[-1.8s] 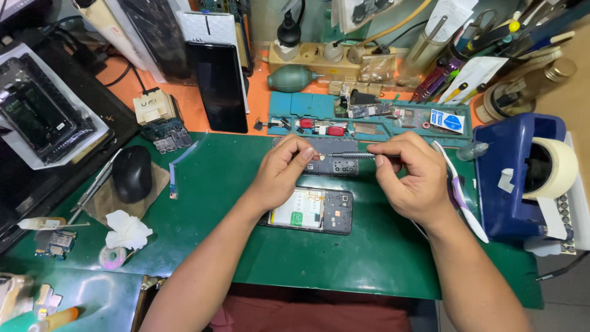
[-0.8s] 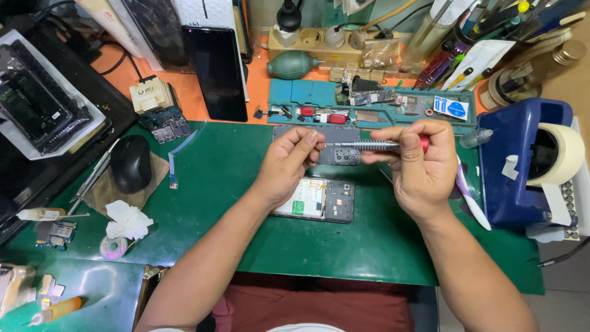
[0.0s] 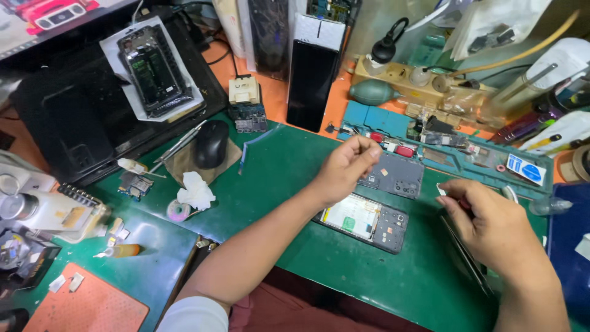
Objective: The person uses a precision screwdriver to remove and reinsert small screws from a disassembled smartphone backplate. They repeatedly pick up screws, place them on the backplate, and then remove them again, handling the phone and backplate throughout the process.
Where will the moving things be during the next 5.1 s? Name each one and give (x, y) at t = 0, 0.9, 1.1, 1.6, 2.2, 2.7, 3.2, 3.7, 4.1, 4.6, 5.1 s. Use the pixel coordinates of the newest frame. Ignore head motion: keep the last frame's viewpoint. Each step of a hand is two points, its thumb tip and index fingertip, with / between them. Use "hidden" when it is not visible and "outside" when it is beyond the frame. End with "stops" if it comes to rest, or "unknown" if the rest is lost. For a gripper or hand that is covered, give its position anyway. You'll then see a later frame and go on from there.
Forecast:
precision screwdriver with red cap: (464, 205) (450, 193) (451, 193) (447, 192) (455, 185) (408, 190) (402, 195) (406, 197) (404, 194) stops
tiny screw: hidden (390, 176) (390, 175) (392, 175) (411, 192) hidden hidden hidden hidden hidden hidden
left hand: (376, 152)/(377, 156) (384, 168)/(386, 177) (385, 168)/(386, 177) (386, 168)/(387, 176) (405, 192)/(406, 193) (367, 207)/(382, 207) (364, 208)/(381, 207) (370, 180)/(387, 173) (362, 168)/(367, 163) (370, 169)/(369, 167) (370, 167)/(366, 167)
right hand: (445, 203)/(448, 191) (445, 196)/(490, 184) (442, 196)/(486, 188) (440, 197)/(476, 190) (438, 193)/(502, 161) (400, 197)/(416, 172) (395, 203)/(404, 181) (400, 202)/(405, 184) (401, 201)/(403, 179) (396, 204)/(403, 181) (401, 203)/(402, 182)

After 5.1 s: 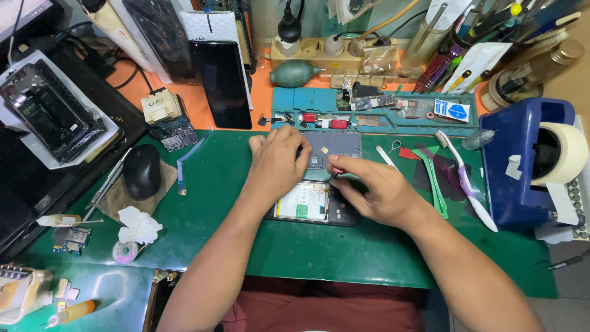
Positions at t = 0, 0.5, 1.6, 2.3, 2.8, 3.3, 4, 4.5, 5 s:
precision screwdriver with red cap: (335, 172) (384, 144) (378, 147) (353, 163) (350, 166) (356, 165) (358, 173) (370, 151) (368, 149)
left hand: (307, 150)/(305, 151) (313, 142)/(305, 141) (327, 155)/(317, 145) (303, 137)/(300, 130) (295, 140)/(292, 134) (307, 154)/(306, 151) stops
right hand: (339, 179)/(330, 159) (375, 154)/(425, 125) (363, 163)/(413, 129) (356, 170)/(351, 141) (353, 171)/(344, 151) (352, 170)/(347, 157) (352, 177)/(351, 161) (365, 158)/(375, 126) (362, 152)/(373, 128)

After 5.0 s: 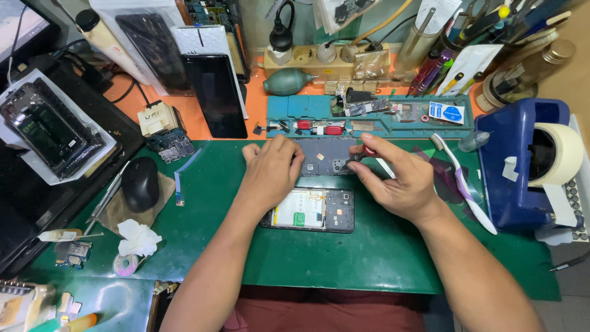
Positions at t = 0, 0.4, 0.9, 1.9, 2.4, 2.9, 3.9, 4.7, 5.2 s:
precision screwdriver with red cap: (360, 156) (364, 146) (376, 144) (370, 155) (373, 179) (366, 186) (355, 187) hidden hidden
left hand: (301, 157)/(297, 158) (303, 152)/(303, 151) (319, 156)/(308, 139) (323, 160)/(315, 141) (334, 199)/(319, 154) (317, 228)/(301, 178) (323, 234)/(312, 180) (301, 153)/(299, 142) (306, 159)/(304, 147)
right hand: (355, 159)/(363, 135) (359, 151)/(379, 117) (371, 151)/(416, 119) (357, 168)/(411, 135) (367, 188)/(398, 152) (362, 193)/(378, 165) (359, 189)/(355, 174) (358, 187)/(376, 184) (364, 187)/(369, 181)

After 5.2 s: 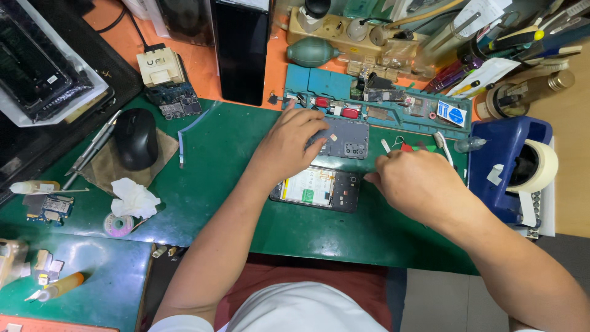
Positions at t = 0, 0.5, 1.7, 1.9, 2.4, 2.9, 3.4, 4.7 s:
precision screwdriver with red cap: hidden (369, 179) (385, 181) (368, 189) (363, 189) (361, 189) (404, 154) (418, 123)
opened smartphone with exposed battery: (313, 187) (313, 187) (342, 204) (349, 211) (304, 177) (300, 181) (303, 184) (318, 186)
left hand: (326, 140)/(325, 128) (328, 144)/(330, 133) (350, 238)/(361, 172) (364, 242)/(375, 176) (282, 152)/(340, 146) (269, 151)/(341, 163) (290, 162)/(335, 161) (340, 127)/(337, 121)
right hand: (383, 178)/(386, 172) (380, 186)/(379, 177) (380, 185)/(382, 180) (365, 196)/(365, 190) (363, 194)/(364, 190) (362, 195)/(365, 190) (399, 163)/(405, 153) (414, 129)/(427, 118)

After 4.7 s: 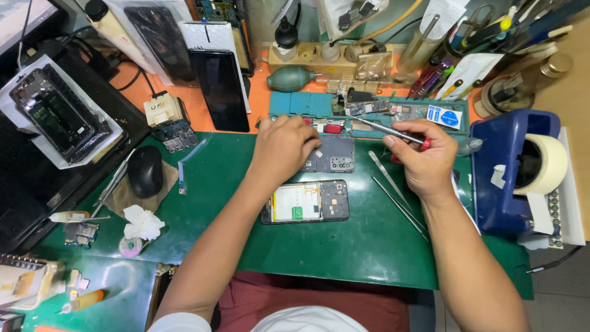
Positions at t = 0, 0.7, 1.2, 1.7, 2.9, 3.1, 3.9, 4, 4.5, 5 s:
precision screwdriver with red cap: (389, 130) (383, 147) (372, 150) (363, 155) (364, 167) (347, 187) (325, 211) (324, 212) (329, 211) (339, 203)
left hand: (318, 143)/(315, 138) (298, 131)/(297, 140) (307, 135)/(315, 145) (310, 139)/(318, 153) (316, 156)/(322, 166) (309, 148)/(316, 156) (308, 146)/(313, 154) (306, 145)/(313, 152) (296, 137)/(304, 146) (299, 148)/(303, 155)
right hand: (386, 136)/(398, 124) (382, 142)/(393, 147) (372, 154)/(387, 143) (364, 159)/(379, 154) (356, 172)/(376, 150) (341, 194)/(345, 167) (324, 215)/(315, 200) (324, 215)/(312, 202) (324, 216)/(318, 202) (337, 210)/(336, 194)

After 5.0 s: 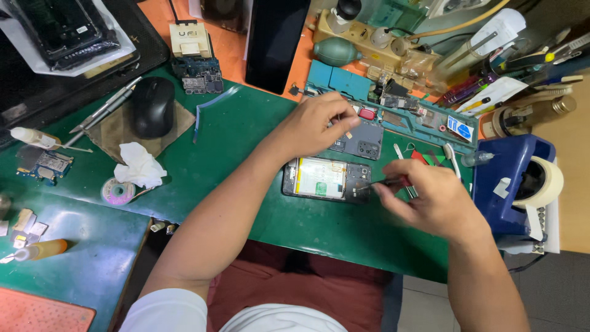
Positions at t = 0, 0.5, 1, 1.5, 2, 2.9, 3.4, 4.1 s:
precision screwdriver with red cap: (385, 182) (425, 142) (429, 140) (415, 146) (411, 147) (398, 179) (397, 184) (395, 184)
left hand: (356, 119)/(353, 128) (373, 161)/(375, 145) (374, 150)/(373, 144) (376, 150)/(372, 144) (372, 150)/(368, 146) (359, 173)/(369, 141) (357, 186)/(365, 159) (362, 181)/(360, 153)
right hand: (380, 189)/(385, 173) (425, 140)/(445, 126) (428, 138)/(447, 128) (412, 144)/(433, 133) (403, 148)/(424, 138) (397, 187)/(393, 164) (396, 194)/(390, 175) (391, 192)/(382, 176)

